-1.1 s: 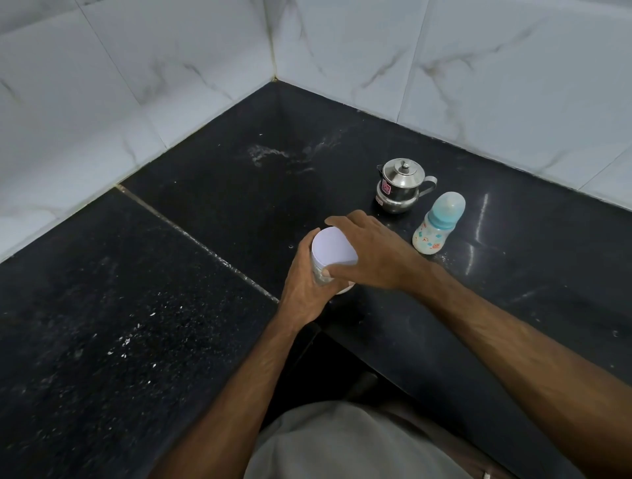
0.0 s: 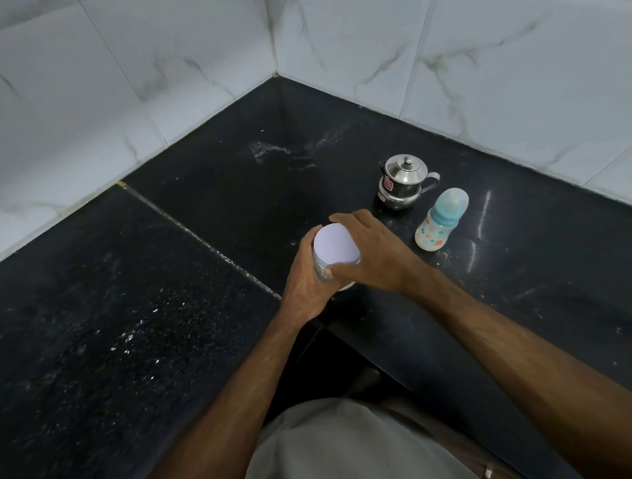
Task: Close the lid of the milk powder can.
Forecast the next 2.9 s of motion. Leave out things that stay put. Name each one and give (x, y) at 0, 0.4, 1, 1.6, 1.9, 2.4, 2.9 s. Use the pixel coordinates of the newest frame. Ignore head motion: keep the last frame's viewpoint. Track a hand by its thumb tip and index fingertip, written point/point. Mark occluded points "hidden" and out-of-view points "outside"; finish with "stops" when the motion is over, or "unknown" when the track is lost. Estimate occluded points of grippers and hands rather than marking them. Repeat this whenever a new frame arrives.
right hand: (329, 270)/(332, 211) (329, 269)/(329, 210) (332, 270)/(318, 218) (331, 271)/(320, 216) (327, 270)/(327, 213) (328, 272)/(327, 213) (325, 271)/(331, 219)

